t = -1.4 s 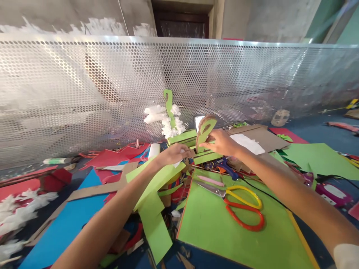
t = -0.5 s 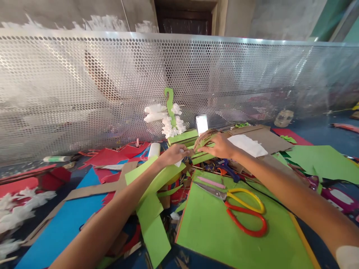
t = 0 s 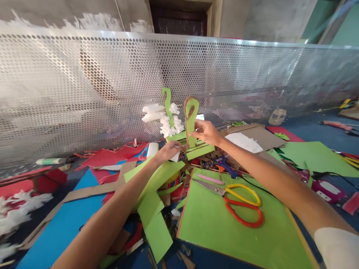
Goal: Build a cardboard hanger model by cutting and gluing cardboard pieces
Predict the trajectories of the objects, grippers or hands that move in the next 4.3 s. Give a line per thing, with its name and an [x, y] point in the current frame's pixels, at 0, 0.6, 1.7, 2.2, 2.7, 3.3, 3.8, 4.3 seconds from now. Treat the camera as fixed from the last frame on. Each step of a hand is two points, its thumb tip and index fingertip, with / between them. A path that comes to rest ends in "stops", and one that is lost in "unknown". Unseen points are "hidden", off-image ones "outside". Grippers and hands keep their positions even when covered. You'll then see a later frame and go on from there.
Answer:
green cardboard hook with base: [192, 131] [188, 134] [188, 134] [188, 131] [203, 118] [184, 125] [194, 127] [198, 125]
pink pen: [210, 179] [210, 179] [207, 137] hidden hidden hidden hidden hidden
small white tissue: [175, 157] [172, 158] [173, 156] [173, 157] [166, 146] [171, 153] [179, 159] [193, 152]
left hand: [187, 147]/[181, 151] [183, 148]/[178, 152] [183, 149]/[179, 152] [184, 149]/[182, 152] [175, 136]/[175, 141] [184, 144]/[181, 147] [194, 147]/[191, 153] [205, 141]/[201, 146]
right hand: [188, 136]/[188, 131] [195, 139]/[196, 133] [205, 131]/[212, 135] [181, 143]/[191, 127] [192, 129]/[197, 110] [187, 140]/[181, 123] [197, 139]/[193, 124] [201, 140]/[203, 131]

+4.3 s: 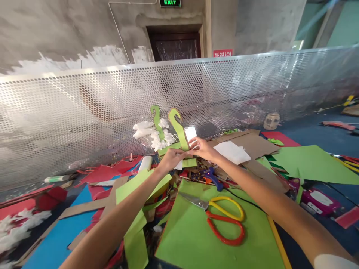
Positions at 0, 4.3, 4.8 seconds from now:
green cardboard hook with base: [182, 139] [176, 156] [175, 156]
pink pen: hidden [208, 141] [203, 152]
left hand: [190, 153]/[189, 157] [188, 166]/[188, 164] [186, 166]/[184, 167]
right hand: [186, 152]/[190, 143] [202, 150]/[199, 153] [194, 160]/[196, 159]

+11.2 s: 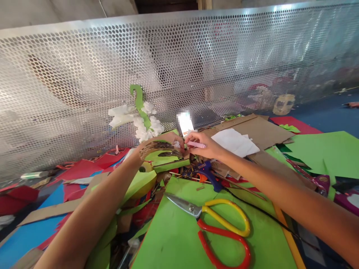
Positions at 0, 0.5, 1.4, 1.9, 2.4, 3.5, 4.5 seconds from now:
right hand: [190, 152]/[186, 146] [188, 155]/[186, 148] [190, 155]/[187, 150] [192, 150]/[194, 149] [192, 154]/[191, 155] [193, 153]/[192, 154] [193, 152]/[194, 152]

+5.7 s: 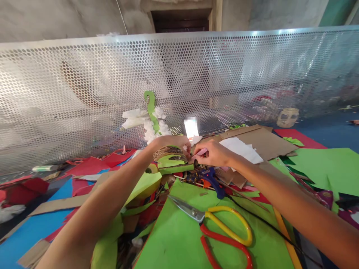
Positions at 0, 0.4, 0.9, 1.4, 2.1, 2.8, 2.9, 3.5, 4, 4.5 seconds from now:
green cardboard hook with base: hidden [172, 161] [172, 161] [170, 162] [171, 136] [165, 136] stops
pink pen: [200, 152] [199, 155] [202, 151] [202, 154] [176, 182] [145, 216] stops
small white tissue: hidden hidden hidden [154, 152] [148, 164] [152, 163] [156, 169] [167, 182] [162, 184] [158, 172]
small brown cardboard piece: hidden hidden hidden [170, 148] [160, 151] [161, 150] [169, 155] [179, 167] [175, 165] [164, 153]
right hand: [198, 157]/[196, 158] [196, 159]/[194, 160] [199, 157]/[199, 157] [192, 170]/[185, 156] [177, 128]/[179, 123] [165, 172]/[174, 170] [172, 165]/[178, 163] [182, 172]/[187, 179] [185, 180]/[188, 179] [206, 236]/[209, 221]

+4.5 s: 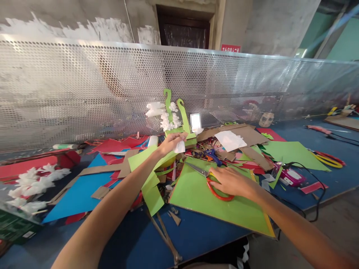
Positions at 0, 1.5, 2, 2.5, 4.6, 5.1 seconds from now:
scissors with red and yellow handles: [211, 179] hidden hidden hidden hidden [213, 155]

